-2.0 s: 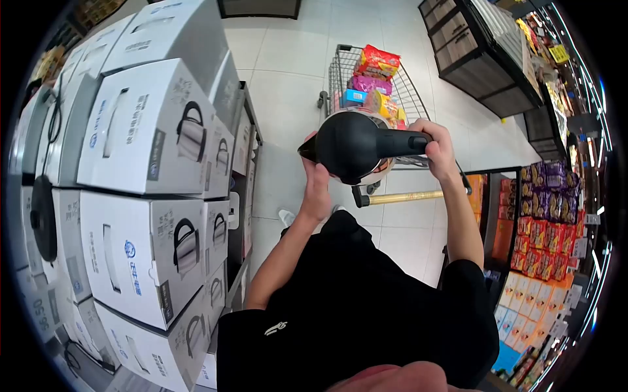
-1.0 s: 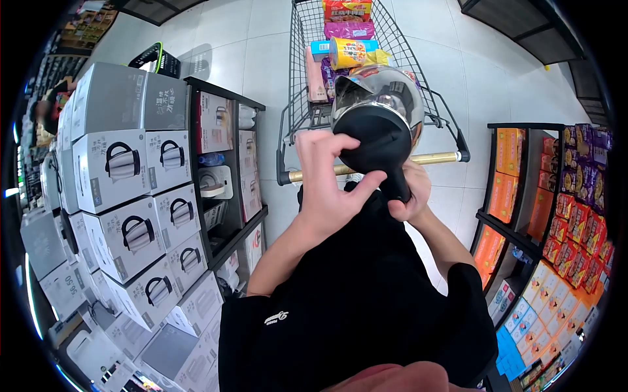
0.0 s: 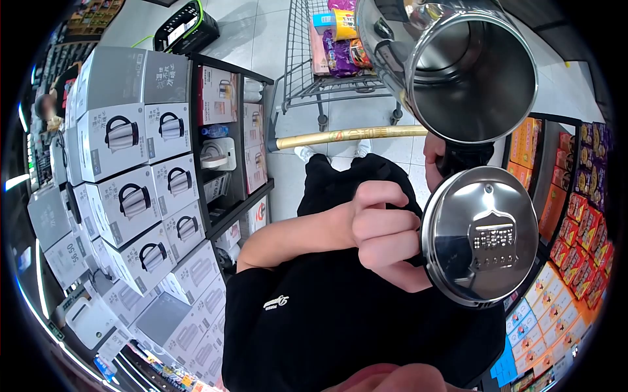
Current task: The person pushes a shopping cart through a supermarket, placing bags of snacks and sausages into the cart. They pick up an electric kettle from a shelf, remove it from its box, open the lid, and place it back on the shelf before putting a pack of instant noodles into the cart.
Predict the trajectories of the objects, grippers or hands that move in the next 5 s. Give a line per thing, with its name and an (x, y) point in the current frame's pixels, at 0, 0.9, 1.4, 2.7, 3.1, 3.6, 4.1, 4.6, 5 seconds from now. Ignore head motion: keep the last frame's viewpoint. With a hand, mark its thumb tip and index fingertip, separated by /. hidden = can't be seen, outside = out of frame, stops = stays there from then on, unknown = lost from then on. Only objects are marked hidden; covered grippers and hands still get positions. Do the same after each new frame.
steel electric kettle with black lid and handle: (454, 78) (406, 100) (384, 59) (347, 54) (327, 62) outside (347, 16) (33, 185) (53, 242)
wire shopping cart with gold handle: (332, 59) (332, 59) (332, 59) (332, 59) (332, 59) (340, 55) (333, 52) (323, 49) (298, 69)
left hand: (436, 234)/(419, 248) (404, 229)/(386, 227) (384, 145)/(362, 93) (336, 119)/(302, 73) (293, 119)/(256, 90) (311, 136)/(304, 130) (310, 145)/(306, 141) (297, 159)/(295, 143) (279, 163)/(286, 151)
right hand: (403, 159)/(401, 143) (418, 187)/(422, 165) (411, 151)/(410, 123) (373, 156)/(377, 123) (362, 119)/(369, 109) (447, 31)/(462, 34) (374, 28)/(384, 29) (28, 173)/(31, 162) (46, 238)/(46, 233)

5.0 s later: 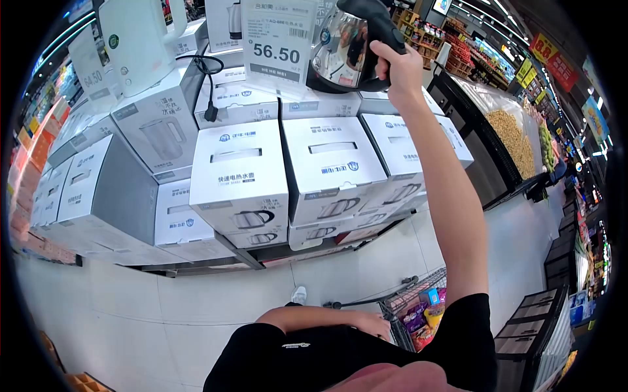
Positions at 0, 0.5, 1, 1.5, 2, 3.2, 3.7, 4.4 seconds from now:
steel electric kettle with black lid and handle: (348, 47) (335, 45) (352, 53) stops
wire shopping cart with gold handle: (417, 314) (419, 309) (411, 309) (429, 327) (424, 351) outside outside outside
left hand: (376, 342)/(384, 343) (371, 332)/(382, 336) (371, 333)/(378, 330) (372, 342)/(376, 336) (366, 336)/(367, 330) (356, 357)/(357, 356) (378, 389)/(380, 388) outside
right hand: (371, 45)/(376, 48) (361, 23)/(368, 34) (395, 33)/(416, 27) (416, 390)/outside outside outside outside outside

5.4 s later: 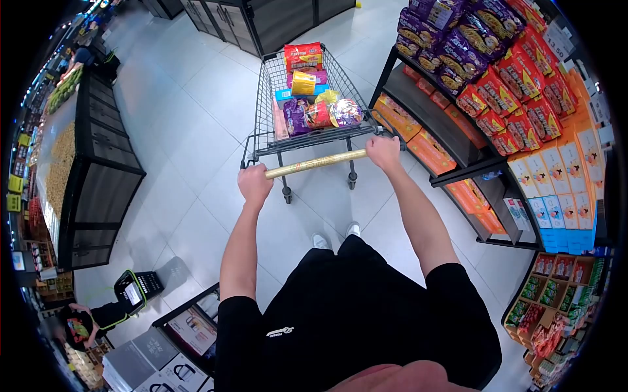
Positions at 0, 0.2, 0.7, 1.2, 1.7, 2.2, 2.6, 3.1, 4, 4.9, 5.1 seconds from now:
wire shopping cart with gold handle: (309, 106) (321, 91) (331, 64) (332, 48) (306, 34) (299, 21) (299, 33) (305, 38) (309, 55) stops
red multipack of instant noodles: (303, 57) (303, 57) (303, 57) (303, 57) (303, 57) (303, 57) (330, 14) (334, 23) outside (477, 11) (526, 32)
left hand: (266, 175)/(264, 176) (271, 153)/(269, 155) (276, 117)/(274, 120) (296, 86)/(296, 87) (261, 68)/(260, 70) (290, 44)/(288, 44) (308, 61)/(301, 65) (294, 58)/(295, 58) (297, 57)/(295, 54) (446, 35)/(434, 19) (498, 43)/(489, 24)
right hand: (370, 141)/(374, 147) (370, 127)/(375, 134) (364, 98)/(371, 110) (351, 89)/(357, 103) (314, 86)/(318, 94) (303, 57)/(306, 61) (339, 23)/(343, 25) (347, 25)/(349, 25) outside (502, 8)/outside (542, 50)/(555, 42)

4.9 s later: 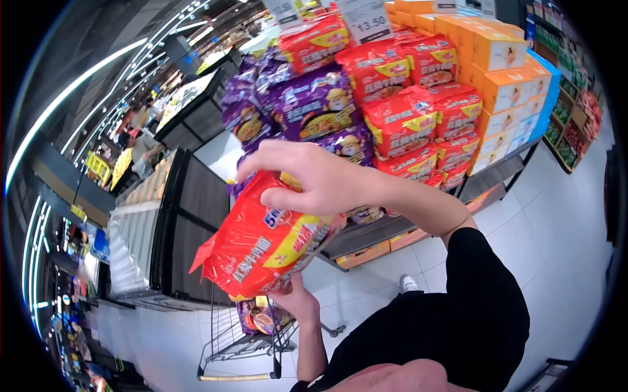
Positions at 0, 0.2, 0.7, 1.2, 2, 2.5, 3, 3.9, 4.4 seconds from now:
wire shopping cart with gold handle: (250, 328) (250, 328) (250, 328) (250, 328) (250, 328) (250, 328) (250, 328) (239, 297) (237, 284)
red multipack of instant noodles: (270, 237) (335, 131) (456, 60) (454, 60) (447, 56) hidden hidden hidden hidden
left hand: (295, 272)/(266, 267) (339, 191)/(300, 188) (442, 102)/(422, 71) (438, 100)/(418, 77) (443, 111)/(437, 82) (256, 323)/(256, 322) (263, 361)/(261, 360) (272, 328)/(268, 323) (241, 328)/(239, 325)
right hand: (269, 197)/(247, 177) (400, 127)/(388, 53) (482, 53)/(486, 40) (472, 60)/(481, 44) (460, 83)/(459, 80) (283, 273)/(280, 274) (299, 350)/(292, 349) (281, 337)/(280, 334) (273, 314)/(271, 312)

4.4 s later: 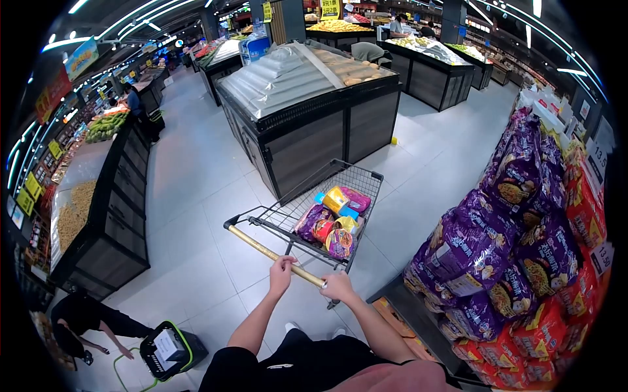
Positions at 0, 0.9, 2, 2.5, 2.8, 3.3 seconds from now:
wire shopping cart with gold handle: (324, 220) (328, 204) (368, 167) (384, 155) (394, 148) (401, 147)
left hand: (288, 262)/(291, 259) (261, 229)/(260, 223) (309, 167)/(309, 166) (333, 145)/(333, 143) (344, 133)/(345, 132) (355, 127)/(355, 126)
right hand: (323, 289)/(323, 284) (320, 264)/(330, 261) (364, 200)/(368, 198) (383, 171)/(385, 171) (390, 159)/(391, 158) (396, 157)/(397, 158)

